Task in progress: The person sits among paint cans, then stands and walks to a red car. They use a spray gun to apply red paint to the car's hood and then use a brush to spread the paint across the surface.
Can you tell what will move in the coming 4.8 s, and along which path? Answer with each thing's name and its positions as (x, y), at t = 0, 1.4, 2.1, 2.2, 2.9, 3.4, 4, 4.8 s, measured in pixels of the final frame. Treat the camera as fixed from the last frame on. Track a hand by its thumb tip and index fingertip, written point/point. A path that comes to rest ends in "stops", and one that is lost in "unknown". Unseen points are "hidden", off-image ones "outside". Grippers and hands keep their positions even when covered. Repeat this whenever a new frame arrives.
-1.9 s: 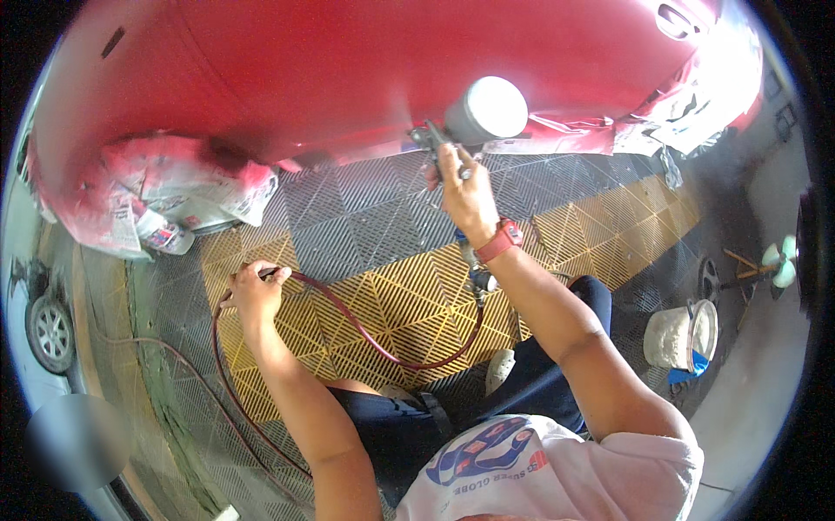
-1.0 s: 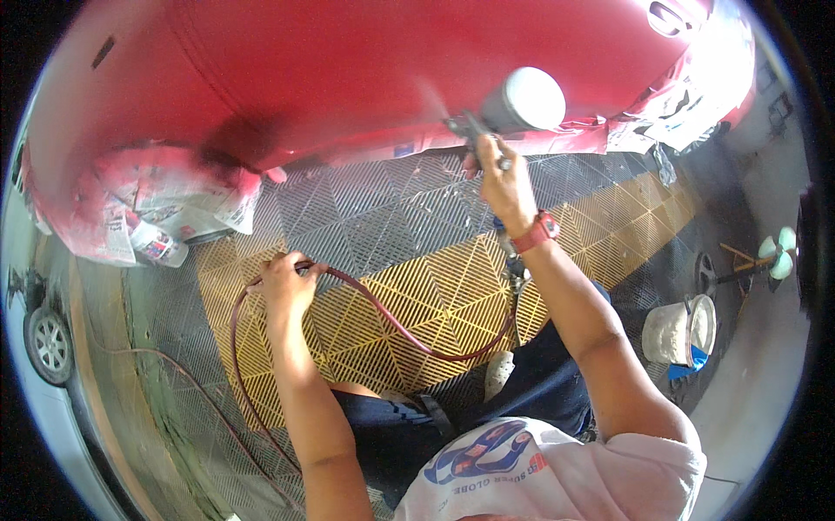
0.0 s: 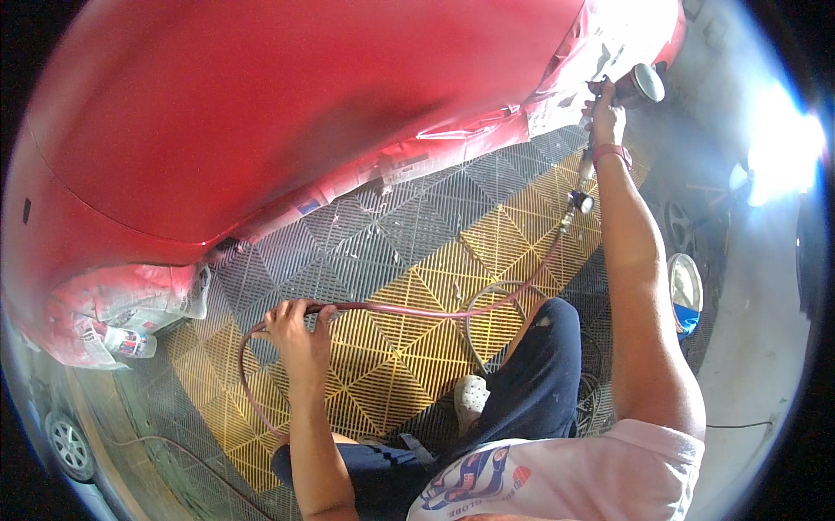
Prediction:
metal spray gun with paint cup: (613, 94) (127, 279) (548, 112) (562, 112) (625, 57) (221, 235) (62, 303) (587, 58)
red air hose: (365, 306) (209, 401) (345, 367) (356, 369) (372, 434) outside outside outside
left hand: (330, 309)/(315, 310) (176, 403)/(173, 406) (298, 353)/(283, 354) (311, 367)/(295, 366) (309, 465)/(287, 467) outside outside outside
right hand: (609, 81)/(591, 90) (124, 309)/(135, 290) (530, 139)/(503, 155) (567, 126)/(538, 141) (616, 54)/(594, 76) (189, 281)/(211, 261) (52, 340)/(67, 322) (574, 68)/(568, 101)

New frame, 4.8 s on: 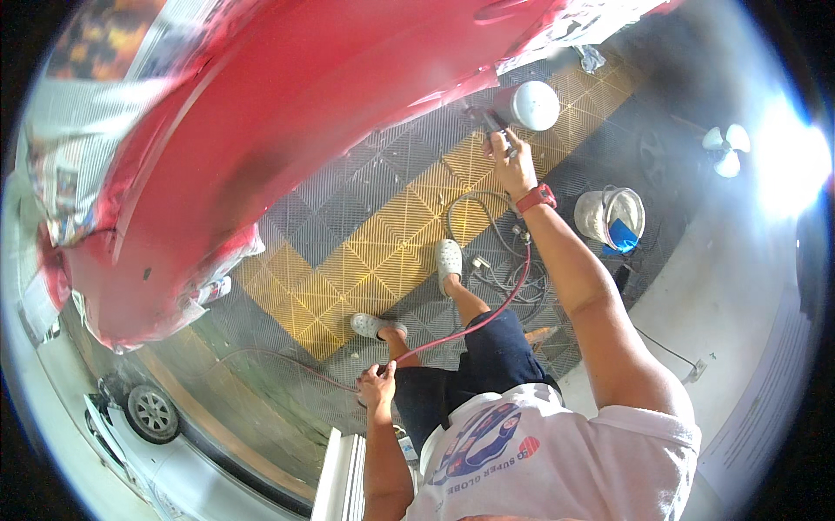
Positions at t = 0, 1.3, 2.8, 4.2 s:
metal spray gun with paint cup: (509, 115) (277, 252) (577, 71) (237, 261)
red air hose: (417, 350) (366, 416) (440, 331) (373, 420)
left hand: (393, 364)/(382, 370) (349, 439)/(347, 447) (417, 347)/(399, 356) (361, 444)/(363, 452)
right hand: (491, 135)/(489, 144) (270, 280)/(274, 258) (560, 85)/(550, 102) (236, 292)/(237, 264)

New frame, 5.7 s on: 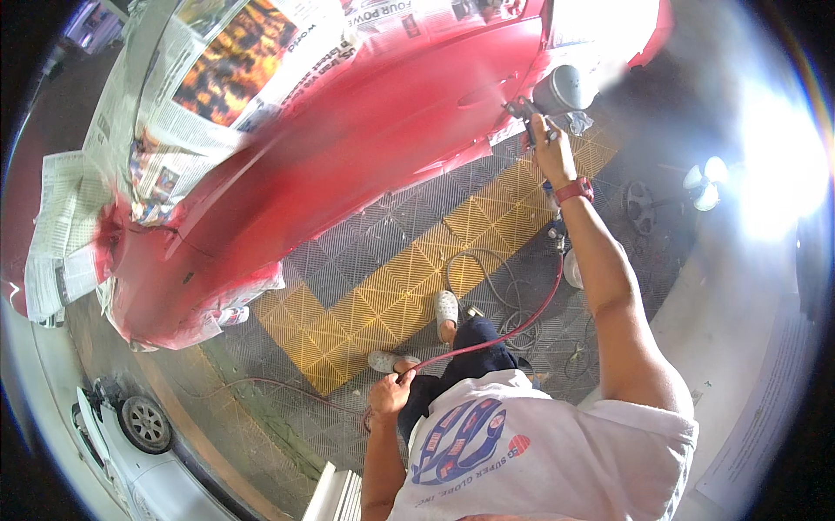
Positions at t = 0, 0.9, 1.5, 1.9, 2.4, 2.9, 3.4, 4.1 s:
metal spray gun with paint cup: (543, 104) (478, 98) (204, 263) (165, 257) (402, 76) (579, 30) (622, 16) outside
red air hose: (433, 361) (396, 381) (365, 439) (362, 430) (385, 385) (444, 327) (431, 303) (444, 291)
left hand: (413, 373)/(396, 382) (372, 400)/(366, 411) (354, 468)/(362, 474) (352, 460)/(361, 468) (364, 407)/(361, 416) (417, 345)/(399, 352) (409, 325)/(394, 338) (427, 313)/(410, 324)
right hand: (532, 115)/(525, 133) (460, 110)/(455, 122) (199, 290)/(211, 274) (158, 280)/(172, 279) (375, 98)/(381, 119) (568, 34)/(554, 50) (608, 10)/(593, 22) outside

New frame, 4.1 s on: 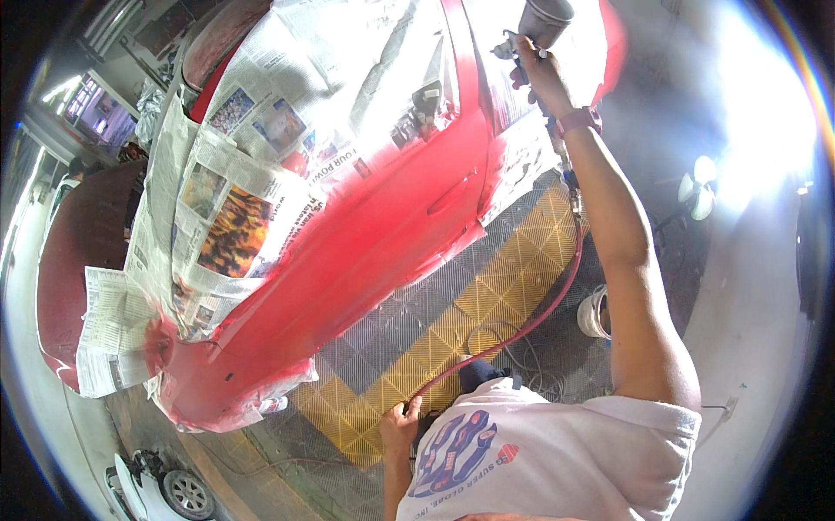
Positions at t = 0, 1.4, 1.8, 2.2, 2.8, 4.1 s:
metal spray gun with paint cup: (532, 36) (536, 3) (532, 137) (426, 232) (200, 382) (152, 354)
red air hose: (436, 379) (410, 370) (395, 416) (400, 463) (339, 516) (262, 494)
left hand: (421, 399)/(411, 408) (395, 407)/(397, 419) (379, 452)/(385, 460) (391, 489)/(403, 496) outside (252, 507)/(262, 511)
right hand: (519, 38)/(510, 54) outside (537, 120)/(515, 132) (416, 232)/(412, 218) (189, 389)/(204, 382) (144, 354)/(165, 355)

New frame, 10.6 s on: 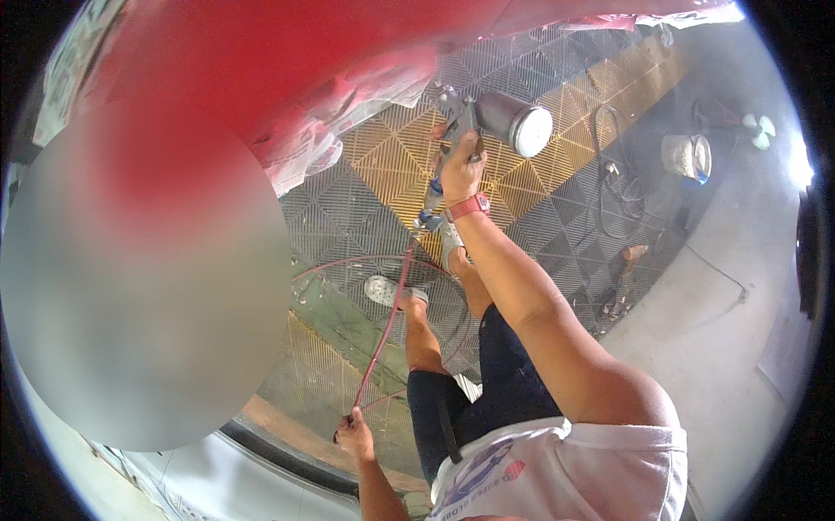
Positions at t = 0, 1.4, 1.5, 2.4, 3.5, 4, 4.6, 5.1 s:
metal spray gun with paint cup: (483, 117) (573, 328) (572, 332) (581, 319) (591, 329) hidden hidden hidden
red air hose: (373, 359) (444, 317) (459, 314) (539, 286) (357, 240) stops
left hand: (356, 410)/(355, 418) (452, 374)/(442, 354) (452, 374)/(443, 353) (584, 405)/(578, 398) (561, 391)/(547, 375) (459, 411)/(442, 403) (469, 429)/(459, 425) (438, 413)/(431, 405)
right hand: (463, 130)/(449, 133) (567, 308)/(571, 314) (569, 309)/(570, 315) (571, 309)/(566, 309) (576, 373)/(577, 371) (620, 344)/(621, 334) (617, 343)/(617, 336) (606, 356)/(610, 345)

